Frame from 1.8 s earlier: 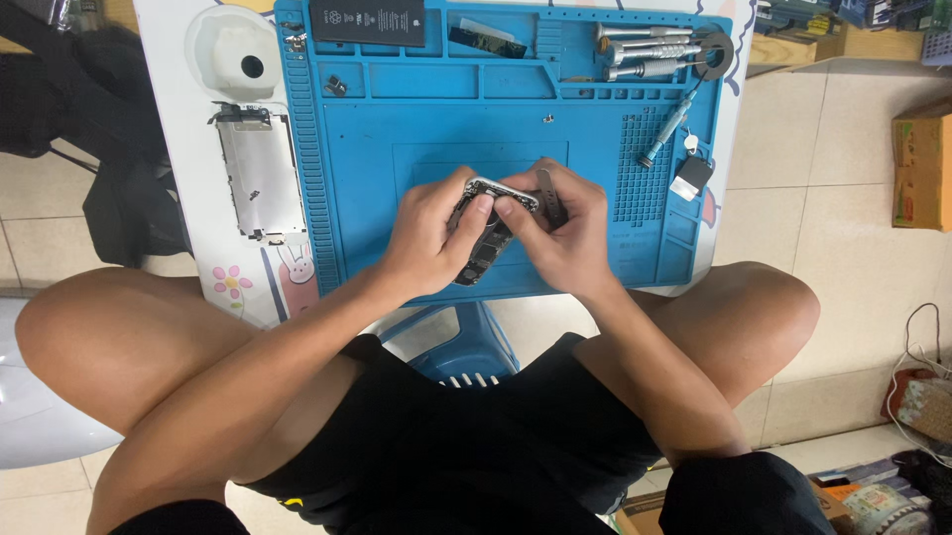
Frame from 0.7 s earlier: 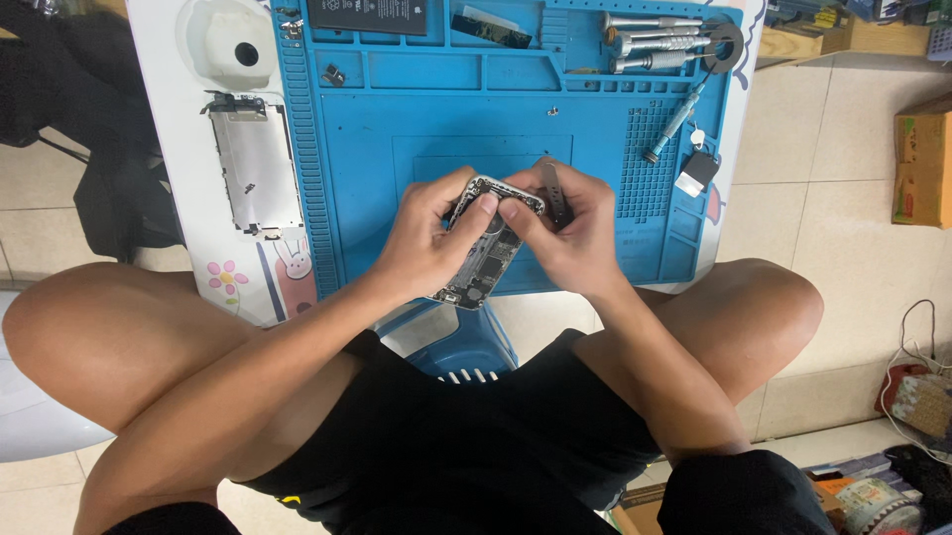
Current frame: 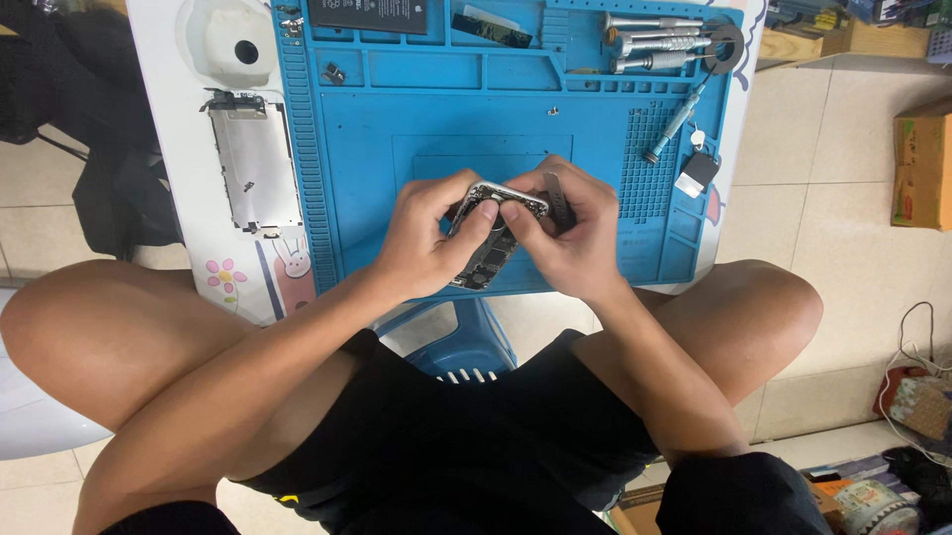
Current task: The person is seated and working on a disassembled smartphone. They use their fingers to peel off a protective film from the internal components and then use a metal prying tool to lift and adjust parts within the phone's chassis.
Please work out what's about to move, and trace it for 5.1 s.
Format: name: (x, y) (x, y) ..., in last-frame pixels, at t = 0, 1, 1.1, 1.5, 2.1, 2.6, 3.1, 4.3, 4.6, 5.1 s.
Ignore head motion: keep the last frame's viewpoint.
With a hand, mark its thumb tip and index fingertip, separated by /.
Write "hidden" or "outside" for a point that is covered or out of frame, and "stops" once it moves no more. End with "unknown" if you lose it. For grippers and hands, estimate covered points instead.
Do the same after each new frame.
perforated metal tweezers: (562, 210) (571, 206) (572, 210) (569, 214) (575, 222) (575, 226) (574, 230) (573, 226) (569, 220) (560, 211)
left hand: (493, 194)/(481, 224) (496, 200)/(492, 228) (500, 203)/(493, 226) (494, 212)/(492, 225) (493, 219)/(501, 216) (497, 227)/(501, 220) (500, 224)/(492, 227) (505, 227)/(488, 242) (497, 215)/(479, 244) (498, 215)/(470, 247)
right hand: (503, 200)/(508, 190) (509, 205)/(516, 189) (505, 208)/(513, 193) (502, 210)/(511, 201) (504, 216)/(511, 209) (505, 218)/(507, 212) (501, 221)/(505, 218) (501, 221)/(515, 221) (505, 209)/(516, 212) (502, 213)/(516, 214)

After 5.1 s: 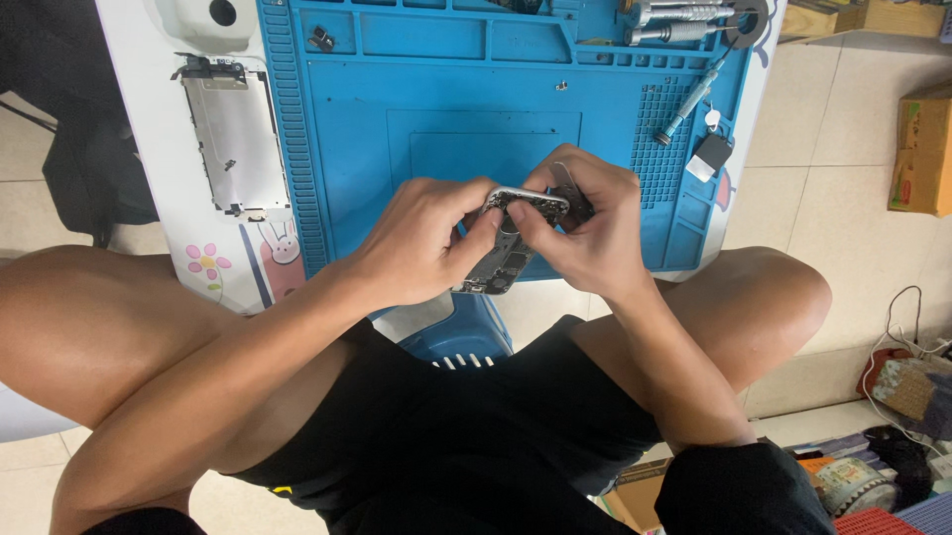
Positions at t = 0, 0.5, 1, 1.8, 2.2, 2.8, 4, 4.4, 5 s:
opened smartphone chassis: (504, 242) (505, 245) (503, 237) (488, 258) (485, 255) (501, 258) (502, 255) (506, 248) (508, 242)
perforated metal tweezers: (573, 198) (574, 197) (582, 211) (574, 202) (570, 199) (577, 198) (580, 203) (582, 211) (584, 219)
left hand: (507, 202)/(475, 235) (504, 202)/(477, 238) (504, 204)/(482, 233) (503, 194)/(461, 242) (503, 185)/(457, 241) (501, 193)/(469, 245) (508, 200)/(467, 250) (513, 205)/(484, 246) (513, 225)/(483, 255)
right hand: (509, 199)/(525, 200) (516, 194)/(526, 206) (515, 203)/(523, 210) (507, 206)/(513, 205) (505, 207)/(513, 202) (520, 205)/(516, 198) (517, 209)/(521, 199) (503, 216)/(519, 203) (506, 220)/(522, 208)

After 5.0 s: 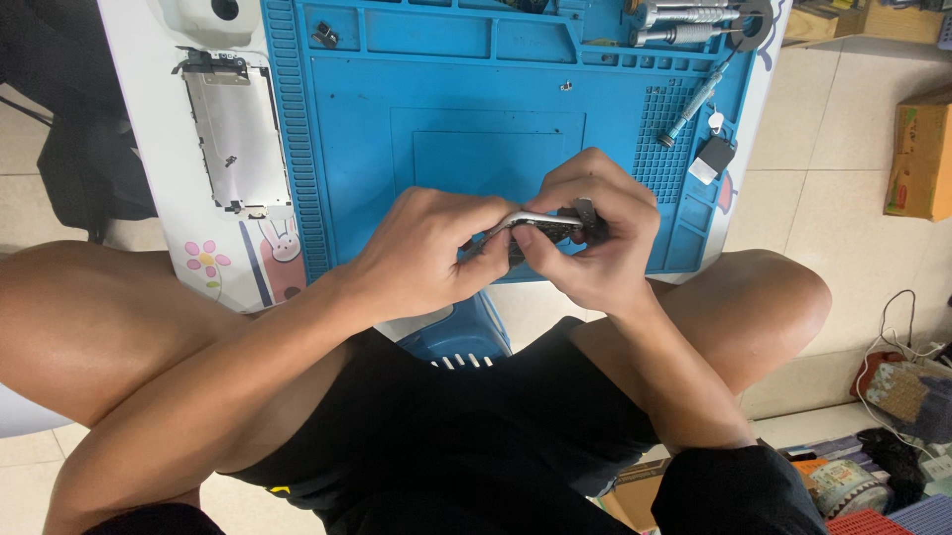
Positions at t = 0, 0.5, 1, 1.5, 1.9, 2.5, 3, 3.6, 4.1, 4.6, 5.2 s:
opened smartphone chassis: (512, 242) (515, 249) (507, 265) (512, 265) (513, 263) (519, 253) (520, 243) (515, 245) (509, 238) (490, 211) (502, 215)
perforated metal tweezers: (589, 220) (593, 233) (583, 215) (581, 196) (580, 194) (598, 187) (599, 199) (590, 193) (582, 185) (530, 130) (511, 146)
left hand: (518, 225)/(486, 255) (508, 249)/(517, 237) (508, 253)/(511, 248) (516, 246)/(502, 255) (517, 250)/(512, 249) (496, 250)/(514, 191) (518, 225)/(525, 187) (511, 222)/(525, 190) (507, 210)/(525, 182) (485, 179)/(503, 149) (502, 205)/(520, 178)
right hand: (510, 221)/(527, 208) (512, 226)/(529, 219) (514, 213)/(527, 212) (514, 201)/(525, 195) (513, 197)/(524, 192) (528, 194)/(541, 184) (527, 191)/(545, 187) (526, 198)/(545, 192) (524, 192)/(539, 182) (586, 133)/(550, 111) (514, 188)/(520, 176)

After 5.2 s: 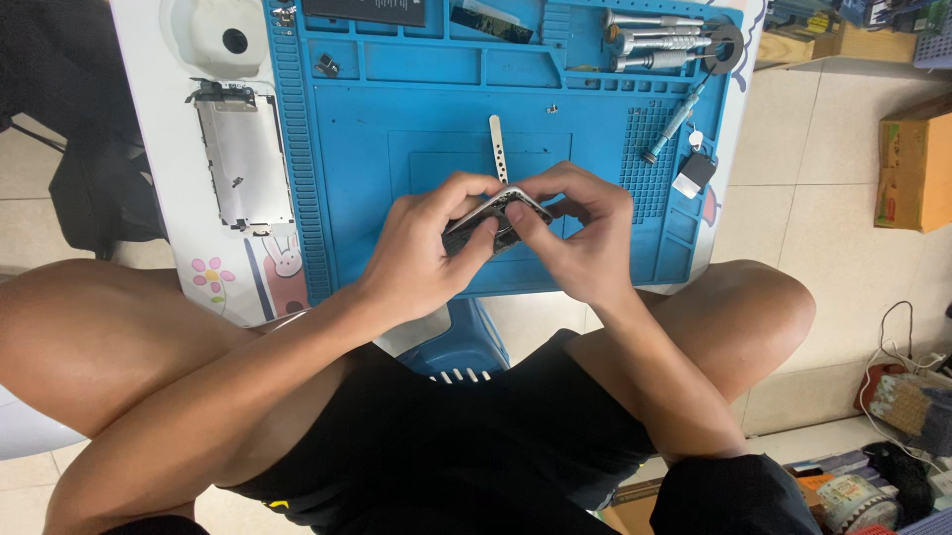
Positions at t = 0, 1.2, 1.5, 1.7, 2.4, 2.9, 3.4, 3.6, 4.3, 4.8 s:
opened smartphone chassis: (491, 229) (488, 236) (488, 238) (491, 243) (482, 245) (483, 241) (489, 232) (487, 235) (498, 239) (481, 250)
left hand: (491, 220)/(507, 194) (497, 214)/(509, 203) (497, 220)/(501, 213) (498, 222)/(503, 212) (485, 222)/(503, 186) (484, 233)/(509, 188) (484, 228)/(508, 195) (498, 229)/(516, 199) (498, 239)/(509, 231) (493, 233)/(503, 188)
right hand: (502, 204)/(507, 192) (503, 212)/(511, 216) (503, 215)/(512, 222) (504, 215)/(510, 223) (513, 207)/(506, 200) (509, 206)/(511, 201) (510, 207)/(513, 207) (510, 216)/(512, 216) (510, 228)/(514, 232) (506, 209)/(509, 211)

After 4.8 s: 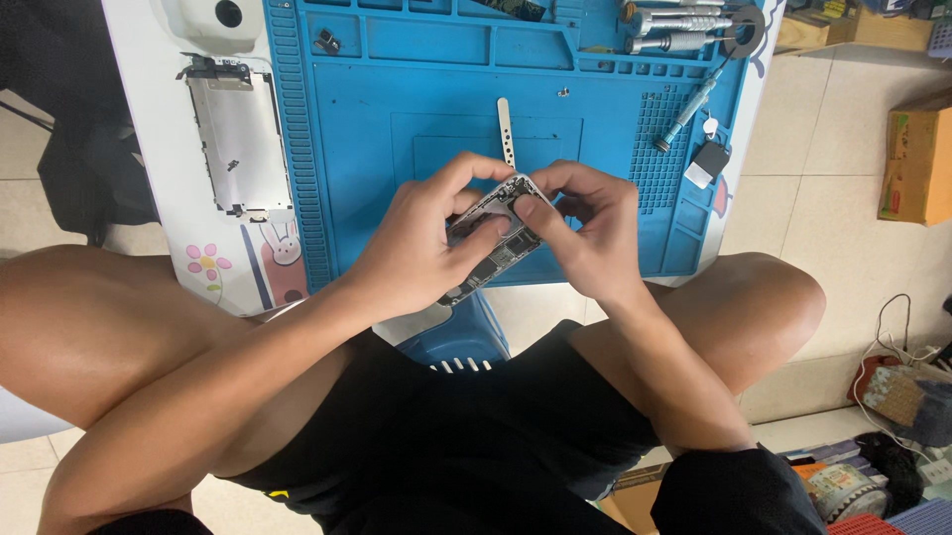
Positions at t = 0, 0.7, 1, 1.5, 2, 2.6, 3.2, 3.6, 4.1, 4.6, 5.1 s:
opened smartphone chassis: (489, 239) (488, 241) (493, 234) (494, 234) (497, 226) (501, 231) (504, 234) (514, 239) (508, 240) (516, 225) (521, 228)
left hand: (503, 222)/(514, 175) (498, 228)/(519, 179) (494, 227)/(522, 185) (499, 228)/(525, 183) (508, 218)/(529, 189) (511, 222)/(522, 212) (513, 230)/(529, 213) (516, 230)/(515, 211) (497, 205)/(491, 191) (496, 195)/(504, 173) (501, 211)/(512, 191)
right hand: (516, 197)/(519, 199) (515, 197)/(517, 197) (509, 205)/(519, 205) (518, 199)/(522, 203) (518, 205)/(520, 208) (518, 221)/(521, 219) (518, 220)/(532, 226) (522, 216)/(518, 210) (535, 216)/(576, 178) (525, 203)/(539, 186) (531, 210)/(546, 197)

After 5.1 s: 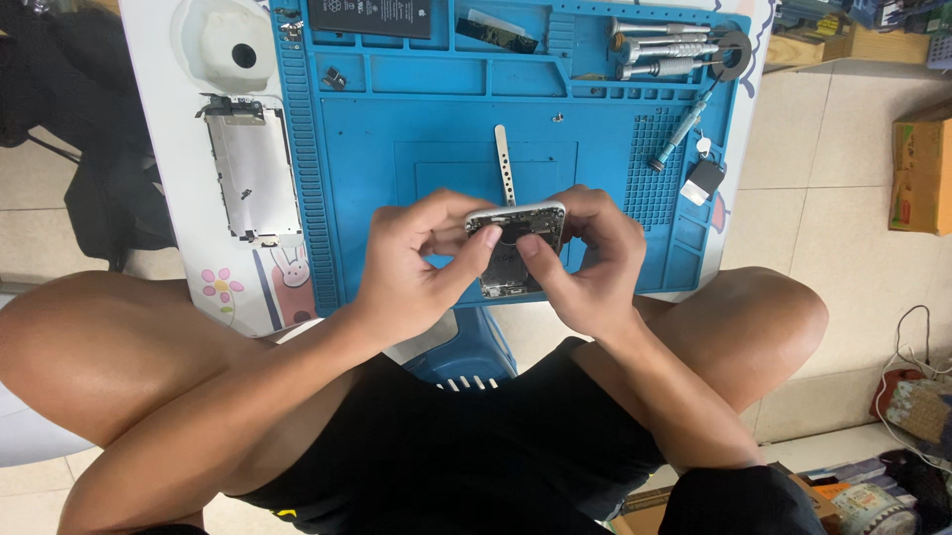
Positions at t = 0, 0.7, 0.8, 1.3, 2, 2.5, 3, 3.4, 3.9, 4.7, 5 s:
opened smartphone chassis: (515, 250) (526, 259) (525, 258) (518, 272) (484, 229) (478, 229) (483, 233) (473, 229) (466, 232) (469, 238) (470, 239)
left hand: (495, 233)/(505, 215) (505, 251)/(523, 236) (508, 254)/(522, 236) (509, 263)/(528, 216) (483, 204)/(494, 188) (481, 205)/(491, 194) (482, 211)/(496, 203) (487, 213)/(486, 196) (502, 217)/(455, 218) (503, 222)/(448, 232) (504, 223)/(451, 233)
right hand: (524, 232)/(539, 220) (513, 244)/(524, 235) (512, 245)/(523, 237) (516, 240)/(536, 244) (545, 207)/(530, 207) (534, 209)/(518, 208) (542, 211)/(528, 218) (533, 215)/(520, 215) (515, 231)/(505, 224) stops

